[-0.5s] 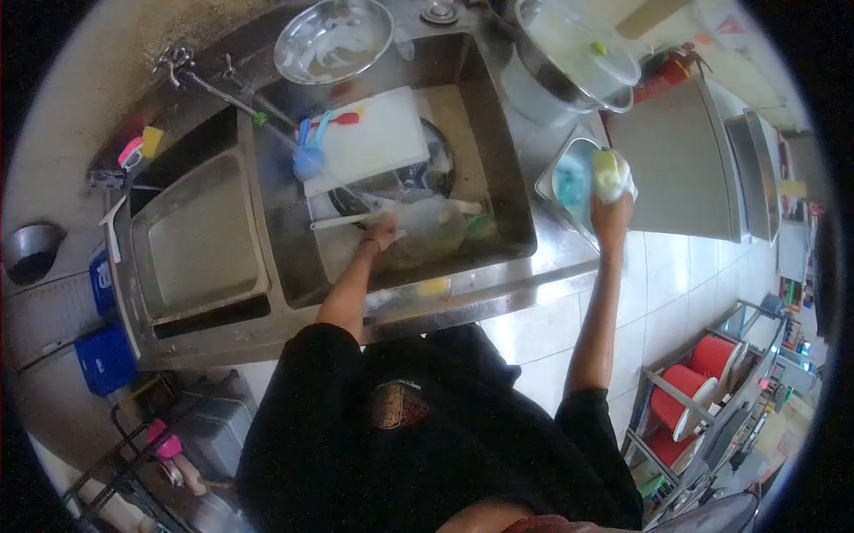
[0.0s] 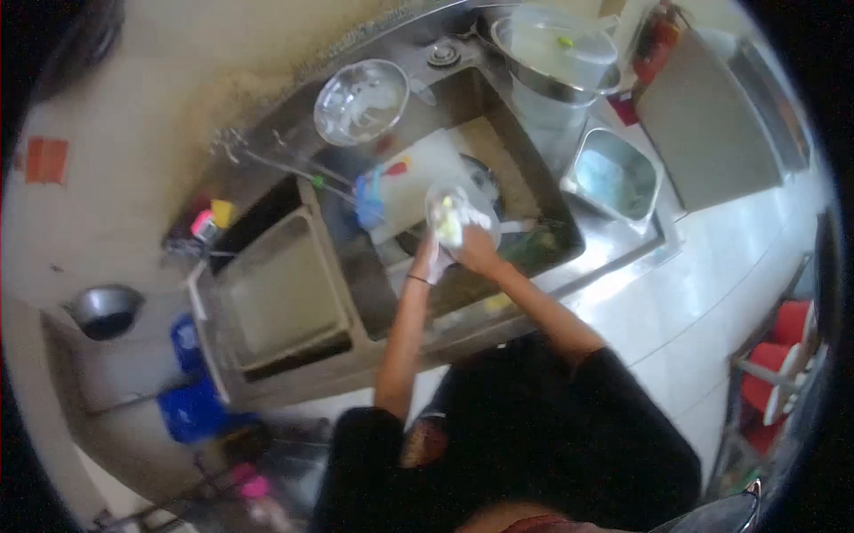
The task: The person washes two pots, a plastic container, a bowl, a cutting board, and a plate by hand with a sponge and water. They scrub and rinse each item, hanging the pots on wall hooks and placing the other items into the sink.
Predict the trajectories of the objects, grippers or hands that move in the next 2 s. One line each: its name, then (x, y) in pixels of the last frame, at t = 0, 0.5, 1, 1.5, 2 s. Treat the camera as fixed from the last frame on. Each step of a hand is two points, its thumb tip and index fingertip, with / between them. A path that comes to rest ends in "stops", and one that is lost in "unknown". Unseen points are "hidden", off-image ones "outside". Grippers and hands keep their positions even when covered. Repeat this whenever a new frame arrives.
soapy yellow-green sponge: (450, 224) (427, 235) (433, 187) (402, 195) (375, 237)
round clear plastic container: (462, 220) (420, 230) (408, 208) (428, 200) (404, 198)
left hand: (434, 217)/(445, 211) (384, 234)/(406, 216) (378, 218)/(381, 211) (404, 226)/(402, 205) (392, 232)/(396, 221)
right hand: (460, 239)/(462, 222) (428, 253)/(433, 233) (433, 221)/(433, 204) (425, 197)/(428, 187) (394, 247)/(398, 226)

